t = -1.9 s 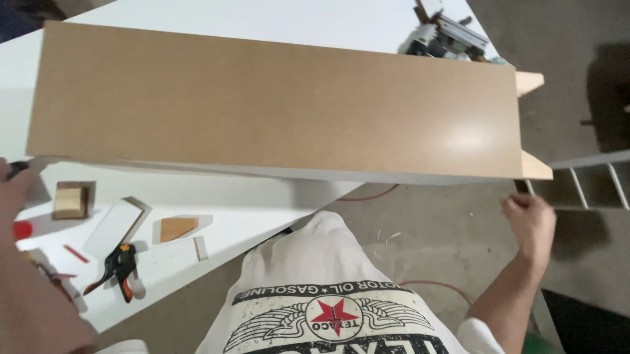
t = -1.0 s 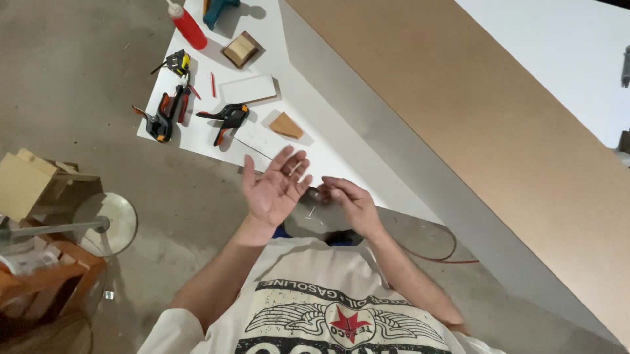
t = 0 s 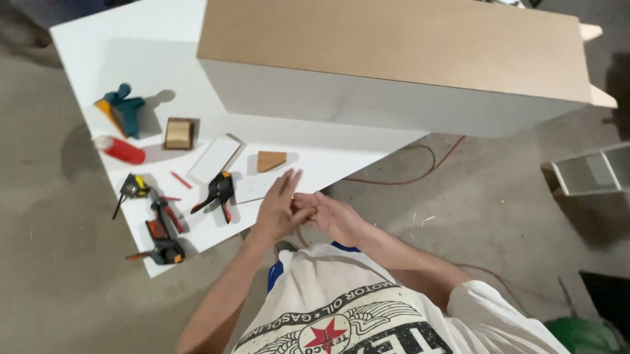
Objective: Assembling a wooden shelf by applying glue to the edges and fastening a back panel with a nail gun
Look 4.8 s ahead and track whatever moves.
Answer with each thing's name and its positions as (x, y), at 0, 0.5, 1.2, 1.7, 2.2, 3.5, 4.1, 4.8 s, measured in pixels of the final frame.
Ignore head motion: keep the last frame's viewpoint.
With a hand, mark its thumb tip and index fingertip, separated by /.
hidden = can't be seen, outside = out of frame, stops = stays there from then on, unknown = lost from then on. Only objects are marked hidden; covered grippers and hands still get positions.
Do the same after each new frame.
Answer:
silver pneumatic nail gun: (493, 6) (493, 6) (493, 6) (493, 6) (487, 7) (480, 213) (278, 296) (222, 276)
red air hose: (418, 179) (418, 179) (418, 179) (418, 179) (418, 179) (351, 188) (353, 243) (397, 313)
left hand: (311, 213)/(301, 174) (445, 221)/(431, 222) (532, 180)/(525, 181) (515, 146)/(504, 155) (543, 193)/(541, 199) (438, 314)/(434, 314) outside (199, 281)/(209, 272)
right hand: (317, 189)/(295, 197) (482, 238)/(473, 239) (600, 173)/(595, 173) (574, 46)/(570, 56) (483, 26)/(483, 22) (490, 224)/(486, 219) (299, 298)/(302, 292) (237, 292)/(239, 297)

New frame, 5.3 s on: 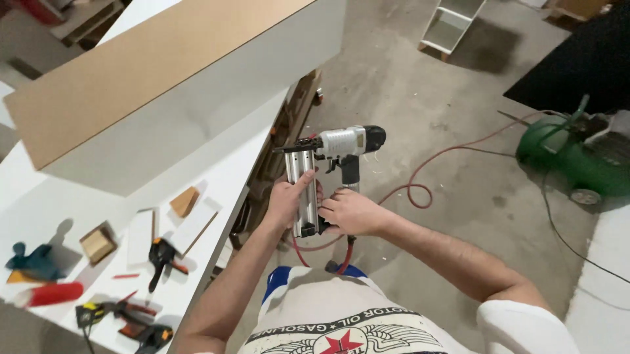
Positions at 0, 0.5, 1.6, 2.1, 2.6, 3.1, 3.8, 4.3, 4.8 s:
silver pneumatic nail gun: (327, 165) (389, 54) outside outside outside outside outside outside outside
red air hose: (413, 190) (440, 110) (343, 53) (331, 63) (366, 40) (376, 32) (381, 42) (370, 33) (376, 35)
left hand: (312, 170)/(289, 202) (379, 90)/(357, 107) outside (373, 9)/(363, 4) outside outside outside outside outside
right hand: (323, 231)/(322, 213) (376, 120)/(378, 116) outside outside outside outside outside outside outside

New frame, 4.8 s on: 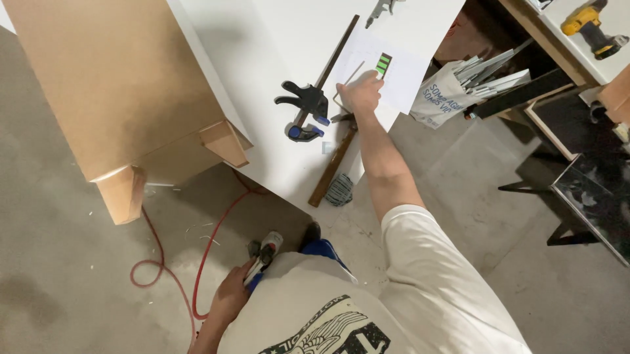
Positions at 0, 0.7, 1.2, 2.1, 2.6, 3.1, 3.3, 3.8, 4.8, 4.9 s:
silver pneumatic nail gun: (263, 256) (260, 258) (261, 259) (214, 253) (103, 289) (82, 256) (35, 246) outside outside outside
red air hose: (205, 256) (204, 253) (199, 260) (118, 283) (54, 303) (27, 231) outside outside outside outside
wooden-handled claw hammer: (336, 157) (335, 160) (367, 119) (361, 118) (361, 118) (361, 118) (361, 118) (361, 118) hidden hidden
short strip of silver brad nails: hidden hidden hidden hidden (317, 181) (319, 171) (282, 185) outside hidden hidden
left hand: (252, 281)/(255, 258) (249, 278)/(255, 257) (241, 288)/(252, 259) (207, 280)/(202, 258) (100, 318)/(104, 303) (75, 281)/(75, 277) (35, 267)/(36, 262) outside outside outside
right hand: (339, 85)/(375, 76) (328, 150)/(344, 153) (363, 109)/(376, 110) (315, 188)/(318, 186) (319, 190)/(319, 189) (316, 175)/(321, 174) (275, 192)/(277, 187) outside outside outside

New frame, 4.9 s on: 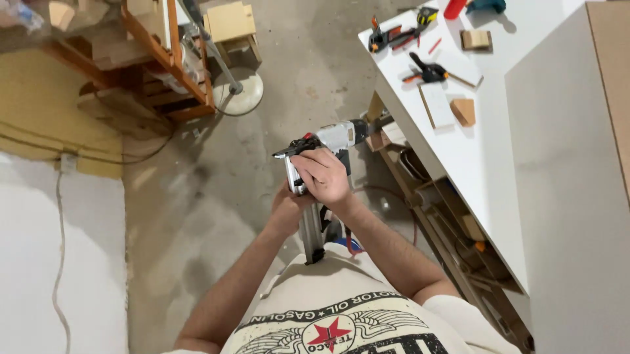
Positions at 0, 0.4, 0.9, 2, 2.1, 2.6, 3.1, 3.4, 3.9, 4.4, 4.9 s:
silver pneumatic nail gun: (319, 165) (308, 99) (281, 21) outside outside outside outside outside outside outside outside
red air hose: (408, 211) (338, 190) (292, 116) outside outside outside outside outside outside (338, 17) (370, 0)
left hand: (316, 198)/(309, 186) (301, 124)/(297, 111) (268, 43)/(272, 25) outside outside outside outside outside outside outside outside
right hand: (299, 163)/(292, 160) (272, 61)/(270, 61) outside outside outside outside outside outside outside outside outside

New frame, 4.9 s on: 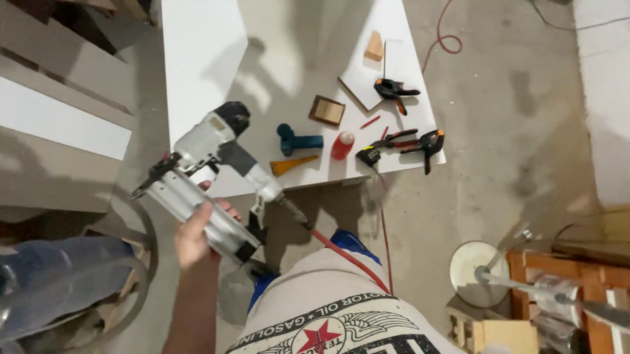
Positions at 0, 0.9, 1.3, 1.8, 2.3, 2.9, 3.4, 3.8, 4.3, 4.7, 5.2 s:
silver pneumatic nail gun: (209, 182) (197, 110) (214, 112) (225, 107) (222, 101) stops
red air hose: (369, 270) (207, 201) (197, 195) (204, 198) (208, 191) stops
left hand: (209, 203)/(208, 185) (169, 111)/(175, 117) (192, 107)/(198, 115) (208, 104)/(194, 111) (209, 73)/(197, 78) outside outside outside outside outside outside
right hand: (391, 309)/(388, 319) (211, 153)/(230, 142) (206, 126)/(220, 141) (220, 118)/(237, 131) (255, 78)/(261, 81) (331, 4)/(334, 3) stops

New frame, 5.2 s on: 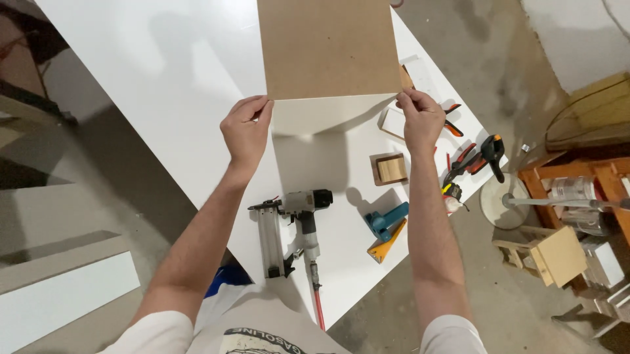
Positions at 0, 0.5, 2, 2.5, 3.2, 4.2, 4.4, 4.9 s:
silver pneumatic nail gun: (291, 224) (291, 224) (289, 227) (289, 254) (317, 233) (316, 231) (314, 221) hidden
red air hose: (320, 310) (320, 310) (322, 320) outside (312, 327) (319, 305) (319, 305) hidden
long brown MDF back panel: (329, 44) (329, 44) outside stops
left hand: (270, 103)/(266, 97) (269, 102)/(271, 99) (265, 118)/(260, 99) (271, 178)/(272, 174) (319, 188)/(320, 188) (249, 171)/(238, 176) (212, 126)/(203, 139) outside
right hand: (399, 95)/(404, 89) (401, 94)/(405, 88) (292, 232)/(309, 229) (290, 263)/(291, 280) (316, 233)/(321, 238) (326, 230)/(332, 235) (257, 197)/(263, 210) outside

